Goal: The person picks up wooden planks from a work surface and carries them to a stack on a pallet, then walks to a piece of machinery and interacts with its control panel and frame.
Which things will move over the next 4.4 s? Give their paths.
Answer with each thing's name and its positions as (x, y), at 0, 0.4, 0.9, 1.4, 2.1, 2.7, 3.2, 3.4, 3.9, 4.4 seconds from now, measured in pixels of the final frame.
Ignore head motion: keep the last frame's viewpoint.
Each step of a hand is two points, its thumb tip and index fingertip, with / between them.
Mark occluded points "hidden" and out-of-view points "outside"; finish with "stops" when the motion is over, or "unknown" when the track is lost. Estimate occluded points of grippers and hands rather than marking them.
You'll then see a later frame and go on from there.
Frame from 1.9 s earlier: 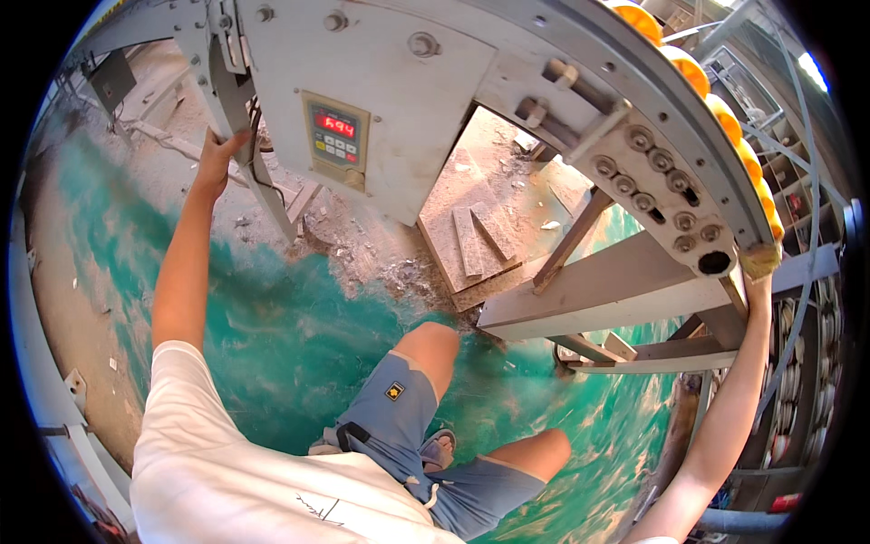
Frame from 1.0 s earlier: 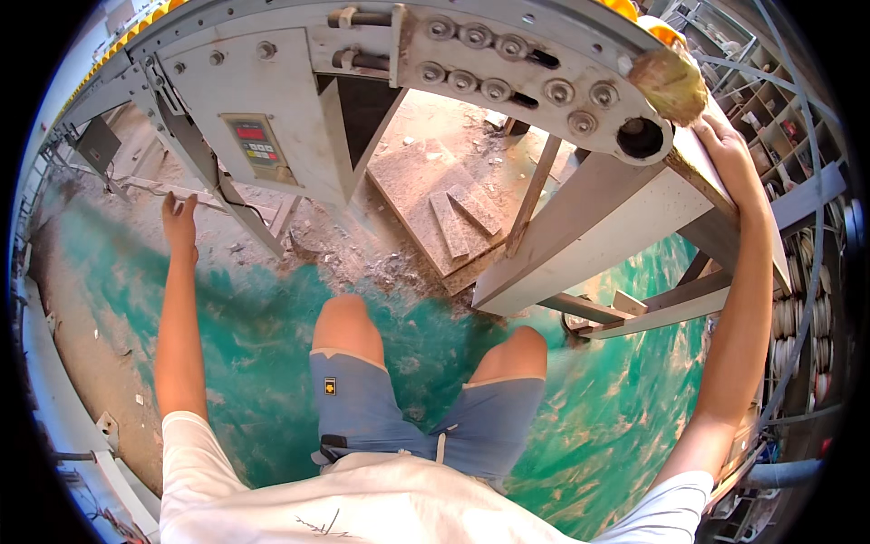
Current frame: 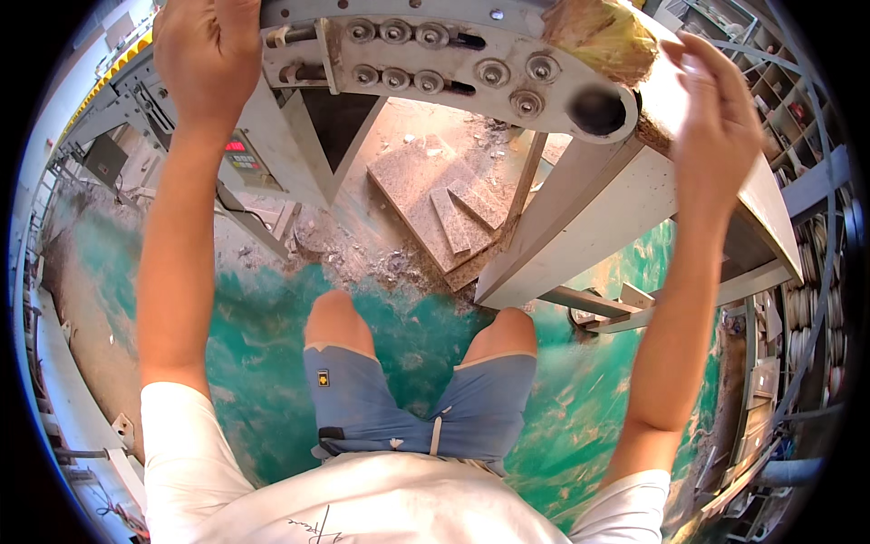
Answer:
left hand: outside outside outside outside outside (218, 66)/(224, 52) (313, 53)/(326, 95) (313, 57)/(327, 95) (310, 60)/(329, 96) (310, 51)/(328, 91)
right hand: (705, 63)/(689, 41) (681, 28)/(664, 6) (699, 50)/(686, 21) (690, 33)/(674, 6) (706, 58)/(693, 27) (702, 60)/(707, 43) (713, 96)/(723, 67) (712, 93)/(724, 65) (714, 93)/(719, 62) (699, 78)/(711, 50)

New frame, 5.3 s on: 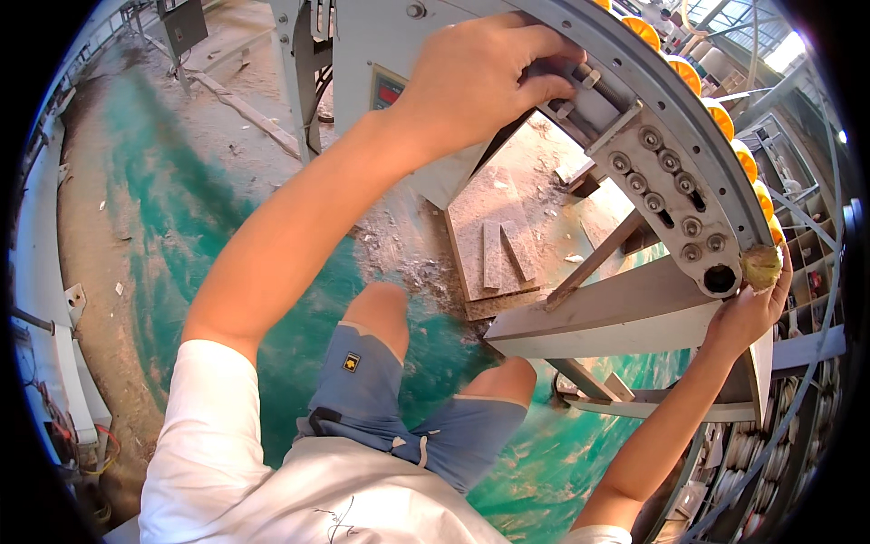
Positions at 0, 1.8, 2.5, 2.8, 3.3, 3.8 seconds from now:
left hand: (568, 89)/(567, 65) outside outside outside outside outside
right hand: (769, 257)/(775, 238) (773, 252)/(788, 247) (758, 315)/(756, 303) (756, 317)/(752, 303) (756, 314)/(753, 307) (739, 326)/(745, 312)

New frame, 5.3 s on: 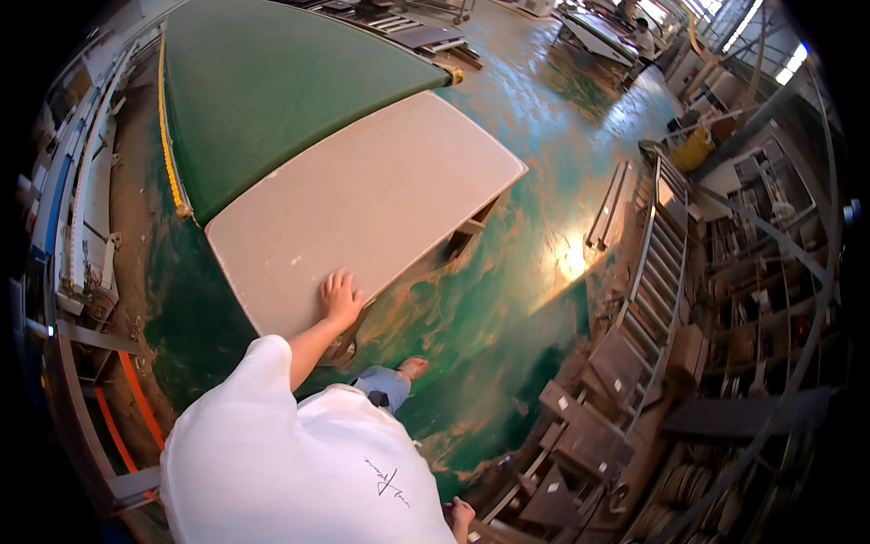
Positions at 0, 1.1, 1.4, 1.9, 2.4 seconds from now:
left hand: (358, 291)/(351, 274) (477, 153)/(463, 144) (476, 153)/(462, 143) (472, 116)/(458, 117) (497, 79)/(500, 88)
right hand: (454, 493)/(451, 497) (624, 244)/(626, 246) (597, 178)/(595, 182) (541, 123)/(539, 127) (508, 106)/(504, 110)

